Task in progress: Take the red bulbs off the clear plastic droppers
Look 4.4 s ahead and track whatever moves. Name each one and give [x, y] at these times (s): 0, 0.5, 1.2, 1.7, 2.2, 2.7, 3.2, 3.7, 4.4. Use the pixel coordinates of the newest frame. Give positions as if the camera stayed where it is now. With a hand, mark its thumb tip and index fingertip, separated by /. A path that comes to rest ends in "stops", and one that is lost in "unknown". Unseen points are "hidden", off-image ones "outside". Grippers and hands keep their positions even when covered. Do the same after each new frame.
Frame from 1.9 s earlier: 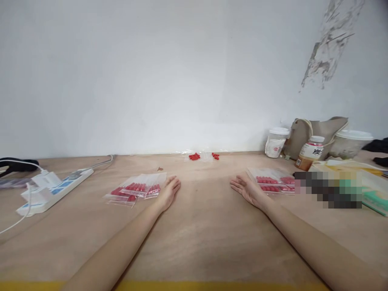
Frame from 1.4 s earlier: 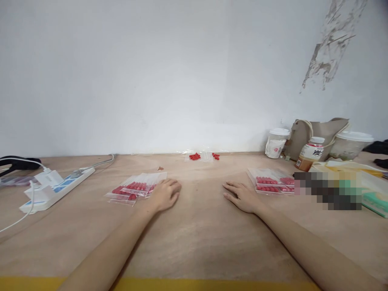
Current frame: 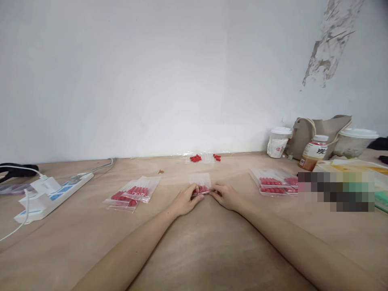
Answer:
clear zip bag: [200, 184] [201, 184] [202, 182] [208, 185] [207, 189] [208, 191] [206, 194] stops
left hand: [203, 195]/[200, 195] [201, 194]/[202, 197] [203, 198]/[206, 195] [204, 197]/[206, 197] [207, 199]/[206, 203] [201, 203]/[203, 183] [201, 200]/[206, 189] stops
right hand: [212, 193]/[209, 194] [209, 197]/[208, 196] [208, 194]/[206, 196] [208, 195]/[206, 197] [214, 185]/[212, 189] [222, 189]/[218, 190] [214, 194]/[210, 191] [214, 203]/[211, 193] [210, 201]/[211, 196]

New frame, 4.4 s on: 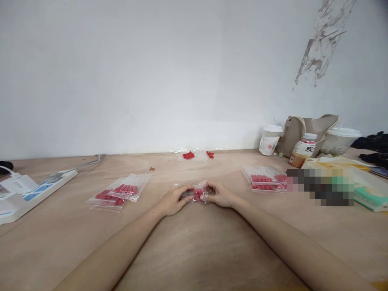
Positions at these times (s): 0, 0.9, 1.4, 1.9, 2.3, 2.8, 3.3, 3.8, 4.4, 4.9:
bunch of red-bulb droppers: [199, 192] [219, 179] [227, 179] [227, 181] [229, 180] [230, 181] [230, 181] [230, 182] [229, 181] [228, 179]
right hand: [201, 199]/[202, 194] [225, 177]/[225, 177] [228, 184]/[224, 180] [226, 186]/[224, 183] [231, 180]/[230, 179] [231, 181]/[235, 187] [231, 183]/[232, 184] [230, 182]/[228, 184] [225, 186]/[222, 186] [200, 200]/[202, 194]

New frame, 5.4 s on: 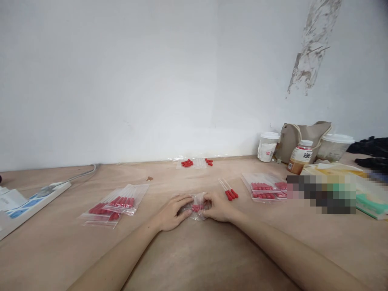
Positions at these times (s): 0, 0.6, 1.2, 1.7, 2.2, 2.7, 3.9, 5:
clear zip bag: [194, 206] [195, 204] [189, 200] [179, 201] [154, 199] [152, 197] [148, 204] [148, 204]
clear zip bag: [126, 199] [126, 199] [126, 199] [126, 199] [126, 199] [126, 199] [154, 184] [192, 196]
bunch of red-bulb droppers: [195, 208] [209, 200] [220, 191] [220, 193] [224, 193] [227, 195] hidden [226, 192]
bunch of red-bulb droppers: hidden hidden hidden hidden hidden hidden [153, 187] [193, 199]
left hand: [191, 211]/[196, 199] [188, 208]/[191, 197] [188, 202]/[185, 198] [191, 207]/[193, 196] [171, 193]/[166, 188] [166, 192]/[162, 188] [152, 185]/[151, 180] [192, 206]/[194, 210]
right hand: [201, 213]/[202, 209] [214, 202]/[213, 200] [218, 195]/[223, 195] [219, 194]/[222, 199] [219, 196]/[225, 192] [223, 200]/[217, 195] [215, 209]/[212, 204] [201, 209]/[199, 205]

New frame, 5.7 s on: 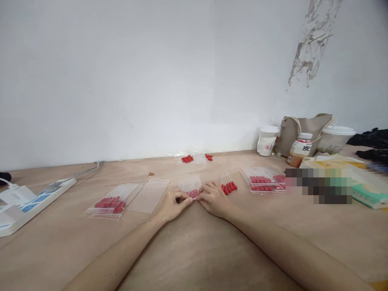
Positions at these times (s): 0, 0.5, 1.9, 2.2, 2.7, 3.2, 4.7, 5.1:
clear zip bag: [190, 188] [191, 187] [187, 201] [187, 202] [187, 202] [190, 203] [190, 198] [187, 198]
bunch of red-bulb droppers: [192, 192] [192, 192] [188, 201] [188, 202] [190, 201] [194, 202] [202, 195] [214, 182]
left hand: [193, 198]/[193, 201] [192, 198]/[195, 203] [186, 207]/[190, 193] [188, 210]/[190, 194] [188, 209]/[189, 195] [188, 208]/[189, 196] [184, 205]/[184, 193] [185, 207]/[182, 195]
right hand: [199, 198]/[197, 200] [196, 200]/[196, 203] [195, 209]/[191, 196] [196, 213]/[193, 198] [194, 206]/[193, 202] [202, 211]/[199, 203] [201, 199]/[198, 193] [214, 184]/[214, 182]

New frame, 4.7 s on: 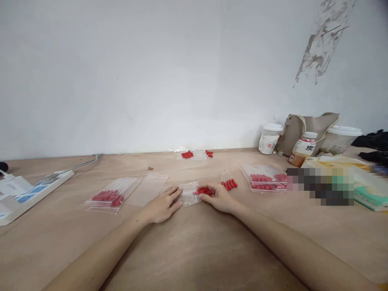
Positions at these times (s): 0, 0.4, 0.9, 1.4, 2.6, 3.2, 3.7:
clear zip bag: [189, 194] [185, 194] [180, 198] [158, 184] [156, 187] stops
bunch of red-bulb droppers: [201, 192] [214, 179] [212, 181] stops
left hand: [182, 202]/[183, 189] [183, 203]/[181, 191] [172, 191]/[170, 191] [154, 178]/[155, 177] [210, 189]/[214, 180] [205, 193]/[209, 184] [164, 196]/[167, 185]
right hand: [200, 196]/[197, 189] [214, 181]/[214, 179] [213, 183]/[211, 183] [210, 184]/[213, 184] [215, 192]/[216, 184] [214, 193]/[216, 185] [215, 192]/[218, 186]

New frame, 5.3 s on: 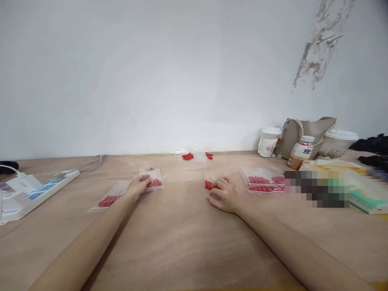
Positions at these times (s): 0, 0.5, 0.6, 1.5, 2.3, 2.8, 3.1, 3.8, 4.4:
clear zip bag: hidden [182, 189] [182, 190] [181, 188] [180, 187] [181, 193] [189, 206] [183, 205] [184, 206]
right hand: [209, 197]/[211, 196] [205, 199]/[207, 197] [202, 204]/[204, 199] [193, 197]/[193, 197] [190, 197]/[187, 200] [193, 206]/[191, 208] [201, 204]/[202, 207] [192, 206]/[190, 202] [198, 196]/[198, 197]

